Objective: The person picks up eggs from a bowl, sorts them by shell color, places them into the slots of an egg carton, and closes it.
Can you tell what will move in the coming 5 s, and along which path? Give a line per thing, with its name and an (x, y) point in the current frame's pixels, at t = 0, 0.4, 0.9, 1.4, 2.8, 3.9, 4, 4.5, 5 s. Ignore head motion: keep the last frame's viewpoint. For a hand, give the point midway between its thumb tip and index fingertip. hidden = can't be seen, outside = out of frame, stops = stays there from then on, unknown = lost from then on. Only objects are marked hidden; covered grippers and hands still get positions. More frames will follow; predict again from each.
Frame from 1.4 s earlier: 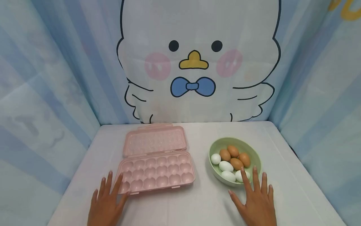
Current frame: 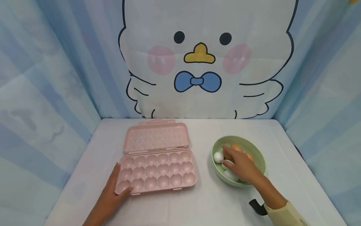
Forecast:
white egg: (218, 157) (218, 157) (218, 158) (218, 157) (187, 152) (188, 157) stops
right hand: (222, 153) (218, 156) (217, 158) (217, 156) (187, 150) (188, 155) (188, 155) (188, 155) (192, 155)

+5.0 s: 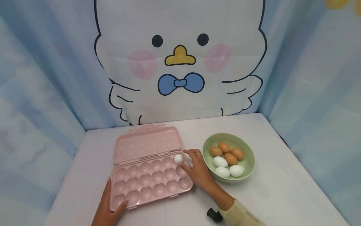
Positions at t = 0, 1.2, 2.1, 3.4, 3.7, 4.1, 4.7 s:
white egg: (220, 162) (220, 162) (214, 162) (185, 147) (174, 149) (171, 155) (167, 160)
right hand: (181, 157) (219, 155) (214, 161) (185, 145) (174, 148) (170, 153) (166, 159)

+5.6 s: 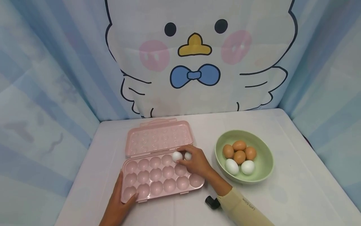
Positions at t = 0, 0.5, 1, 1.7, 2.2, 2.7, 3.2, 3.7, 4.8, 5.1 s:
white egg: (232, 166) (232, 166) (232, 166) (232, 166) (232, 166) (232, 166) (226, 163) (222, 152) (176, 141) (172, 148)
right hand: (178, 156) (179, 155) (195, 156) (243, 156) (237, 164) (229, 165) (225, 162) (222, 151) (176, 141) (172, 148)

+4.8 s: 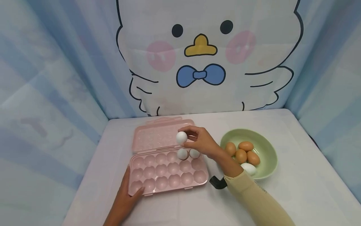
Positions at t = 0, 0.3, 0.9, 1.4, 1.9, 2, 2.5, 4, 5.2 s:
white egg: (182, 137) (178, 145) (172, 151) (172, 153) (172, 156) stops
right hand: (182, 138) (178, 145) (172, 151) (172, 152) (172, 151) (172, 151) (173, 149) (249, 161) (243, 168)

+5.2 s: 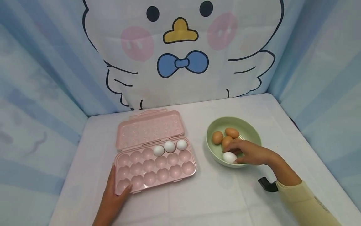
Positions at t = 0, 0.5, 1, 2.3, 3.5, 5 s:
white egg: (230, 158) (223, 153) (206, 144) (146, 150) (146, 151) (146, 153)
right hand: (229, 157) (222, 153) (205, 146) (146, 150) (146, 152) (161, 137)

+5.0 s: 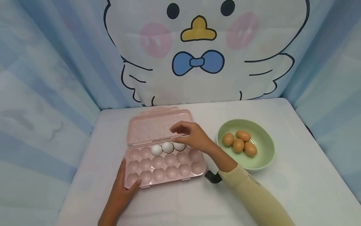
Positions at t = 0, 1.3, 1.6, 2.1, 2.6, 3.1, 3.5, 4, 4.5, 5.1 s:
brown egg: hidden (228, 139) (228, 139) (224, 143) (224, 145) (224, 140) (221, 138) (214, 138) (202, 144) (195, 153)
right hand: (173, 135) (240, 138) (233, 137) (225, 139) (222, 144) (222, 141) (219, 138) (213, 137) (201, 142) (195, 153)

